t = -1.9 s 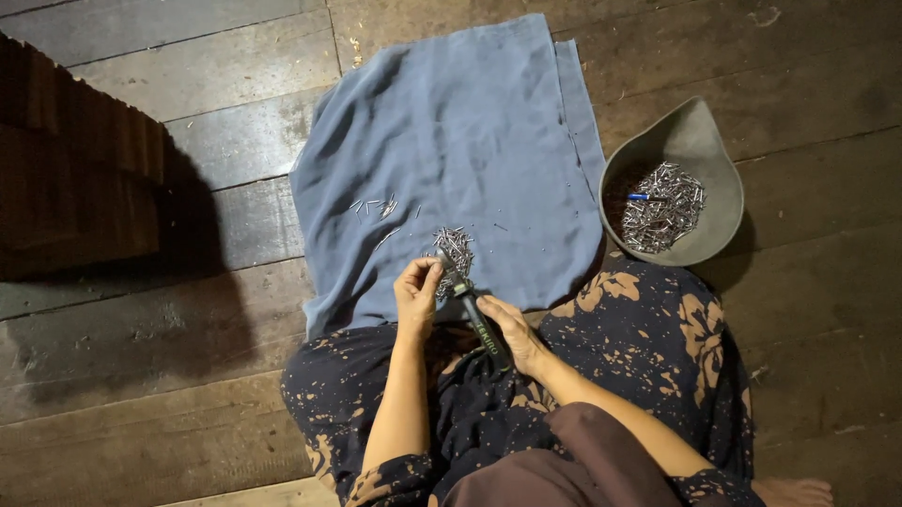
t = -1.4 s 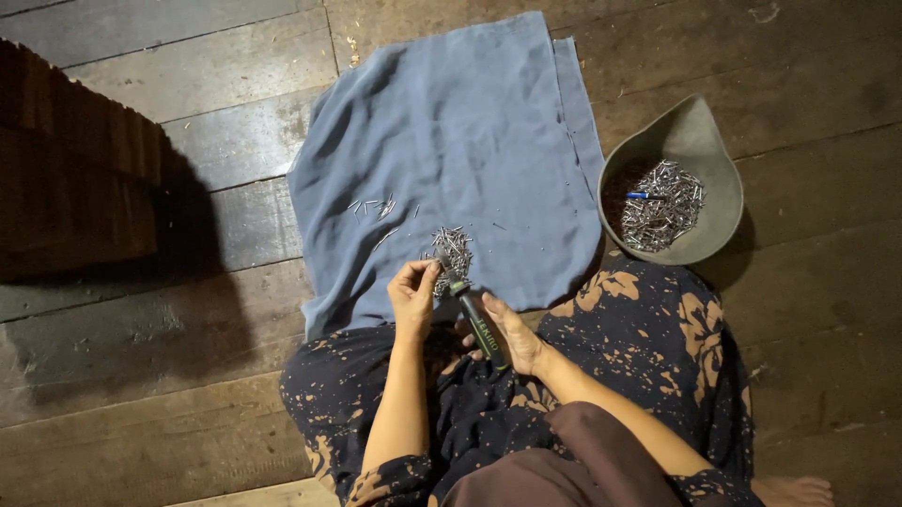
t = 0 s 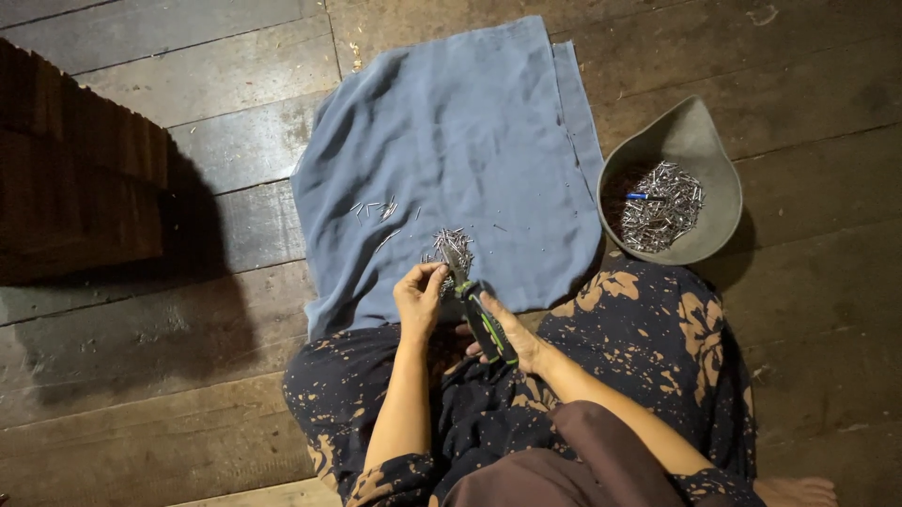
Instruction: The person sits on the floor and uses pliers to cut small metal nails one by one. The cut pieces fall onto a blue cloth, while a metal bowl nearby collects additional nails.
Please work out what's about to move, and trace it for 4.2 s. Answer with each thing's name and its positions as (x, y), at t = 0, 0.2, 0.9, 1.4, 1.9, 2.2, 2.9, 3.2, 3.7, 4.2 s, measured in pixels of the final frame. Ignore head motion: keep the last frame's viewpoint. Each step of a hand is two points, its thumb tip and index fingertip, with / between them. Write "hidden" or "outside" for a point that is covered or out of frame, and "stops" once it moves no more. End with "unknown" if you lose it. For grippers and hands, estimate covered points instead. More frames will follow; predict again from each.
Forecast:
green and black pliers: (468, 296) (470, 293) (486, 288) (489, 284) (488, 284) (486, 283) (468, 294) stops
small metal nail: (447, 266) (450, 267) (426, 259) hidden hidden hidden hidden hidden hidden hidden
left hand: (445, 267)/(445, 266) (448, 267)/(447, 265) (423, 257)/(422, 259) (426, 268)/(423, 259) (433, 266)/(434, 258) (435, 272)/(433, 269) (436, 268)/(432, 260) (438, 269)/(436, 262) stops
right hand: (481, 292)/(466, 313) (470, 307)/(473, 321) (468, 327)/(475, 321) (474, 319)/(485, 312) (476, 319)/(485, 311) (475, 318)/(486, 313) (474, 317)/(474, 303) (474, 317)/(477, 300) (481, 300)/(475, 306) (482, 301)/(471, 318)

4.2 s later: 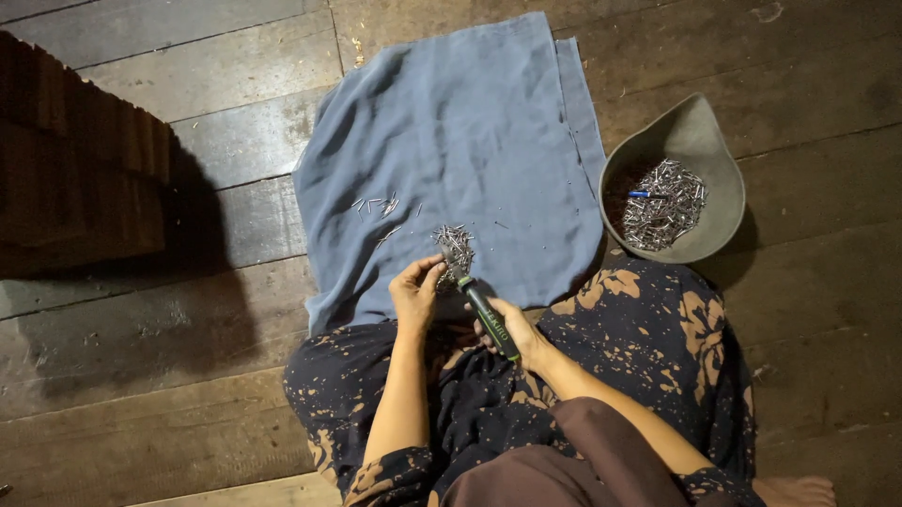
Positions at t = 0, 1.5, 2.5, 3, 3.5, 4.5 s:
left hand: (446, 263)/(443, 258) (447, 264)/(443, 257) (446, 261)/(446, 261) (457, 266)/(452, 263) (461, 272)/(459, 273) (444, 260)/(447, 261)
right hand: (483, 298)/(472, 315) (475, 290)/(465, 313) (482, 283)/(466, 314) (459, 315)/(471, 327) (468, 343)/(471, 340) (485, 312)/(478, 308)

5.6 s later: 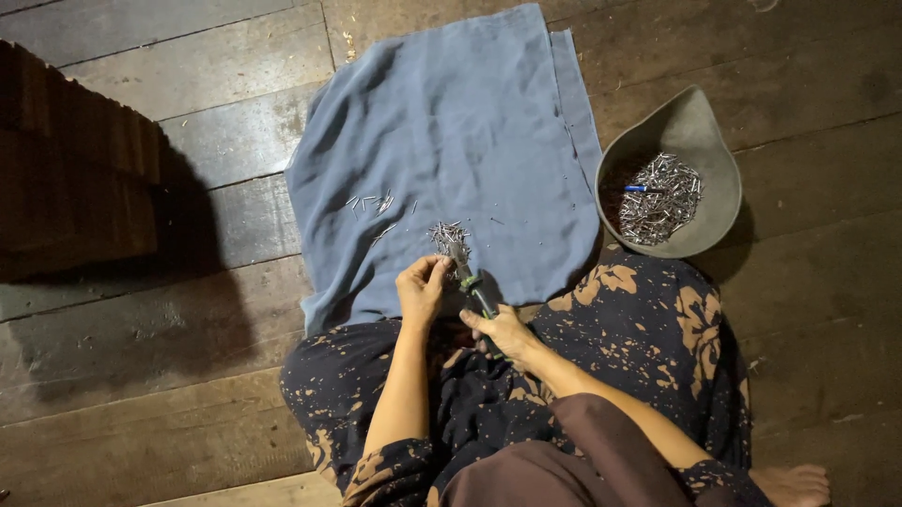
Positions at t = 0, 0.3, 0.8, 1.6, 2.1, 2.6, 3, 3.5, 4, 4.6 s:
green and black pliers: (472, 287) (474, 295) (483, 281) (489, 276) (490, 275) (493, 272) (472, 278) stops
small metal nail: (452, 259) (455, 265) (395, 240) hidden hidden hidden hidden hidden hidden hidden
left hand: (445, 261)/(449, 262) (455, 266)/(455, 268) (391, 239)/(399, 242) (424, 255)/(426, 255) (426, 259)/(427, 262) (432, 263)/(433, 255) (431, 262)/(430, 244) (434, 263)/(435, 258) (436, 273)/(435, 251) (441, 262)/(440, 254)
right hand: (460, 312)/(472, 326) (465, 333)/(471, 335) (472, 319)/(478, 318) (475, 312)/(485, 311) (476, 309)/(486, 308) (507, 278)/(489, 297) (487, 304)/(481, 296) (474, 310)/(475, 296) (480, 285)/(476, 305) (481, 298)/(475, 306)

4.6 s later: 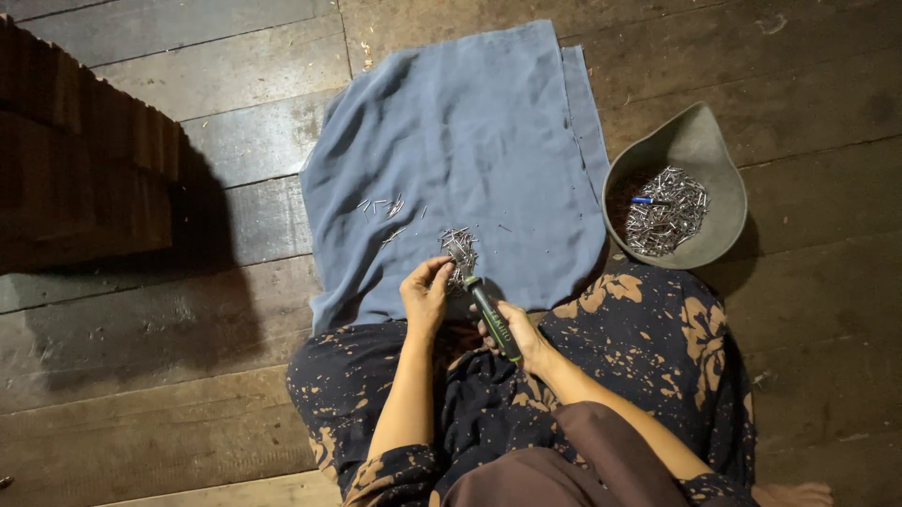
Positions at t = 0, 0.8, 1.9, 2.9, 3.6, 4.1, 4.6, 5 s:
left hand: (450, 266)/(450, 258) (450, 264)/(451, 263) (458, 270)/(461, 273) (455, 265)/(453, 261) (458, 266)/(455, 264) (459, 270)/(460, 271) (453, 268)/(451, 257) (454, 266)/(454, 258)
right hand: (489, 303)/(482, 311) (489, 282)/(472, 318) (472, 341)/(477, 344) (485, 311)/(481, 315) (471, 306)/(473, 323) (467, 332)/(476, 341) (467, 317)/(473, 333) (490, 311)/(482, 314)

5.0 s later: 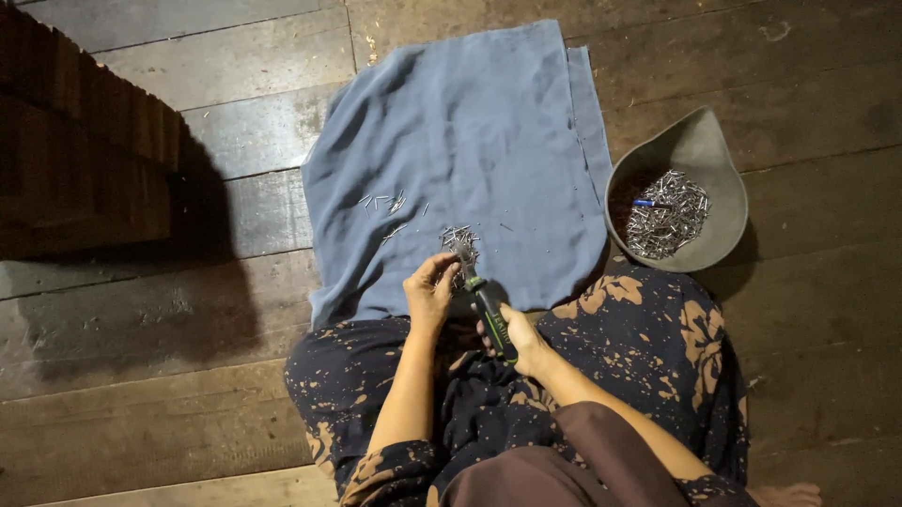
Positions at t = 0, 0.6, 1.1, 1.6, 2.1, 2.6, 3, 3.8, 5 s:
green and black pliers: (476, 290) (471, 290) (472, 289) (472, 290) (474, 291) (475, 292) (479, 295) (506, 284) (501, 281)
left hand: (457, 264)/(456, 255) (454, 261)/(456, 260) (451, 260)/(455, 261) (447, 257)/(450, 260) (454, 259)/(451, 254) (456, 261)/(456, 263) (460, 265)/(461, 267) (409, 264)/(411, 251) (424, 288)/(421, 268)
right hand: (491, 310)/(482, 313) (479, 318)/(496, 287) (474, 313)/(490, 292) (457, 310)/(467, 292) (485, 304)/(477, 310) (470, 306)/(468, 308) (466, 331)/(475, 334) (486, 309)/(496, 318) (482, 311)/(492, 316)

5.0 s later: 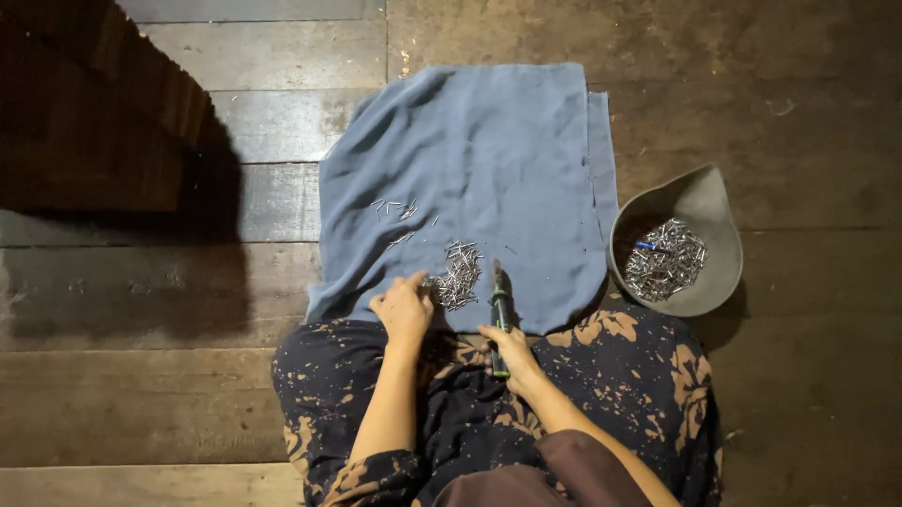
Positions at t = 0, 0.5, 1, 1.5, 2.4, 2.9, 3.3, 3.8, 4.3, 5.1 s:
green and black pliers: (500, 301) (494, 302) (487, 299) (462, 313) (475, 307) stops
left hand: (423, 298)/(423, 277) (439, 291)/(445, 273) (442, 279)/(442, 274) (437, 274)/(432, 270) (453, 279)/(442, 266) (452, 277)/(450, 273) (455, 277)/(453, 273) stops
right hand: (479, 327)/(487, 334) (500, 306)/(484, 330) (499, 329)/(492, 318) (464, 346)/(464, 327) (480, 326)/(467, 326) (480, 325)/(468, 327) (486, 311)/(463, 326) (476, 317)/(468, 338) (461, 347)/(468, 348) (484, 328)/(470, 341)

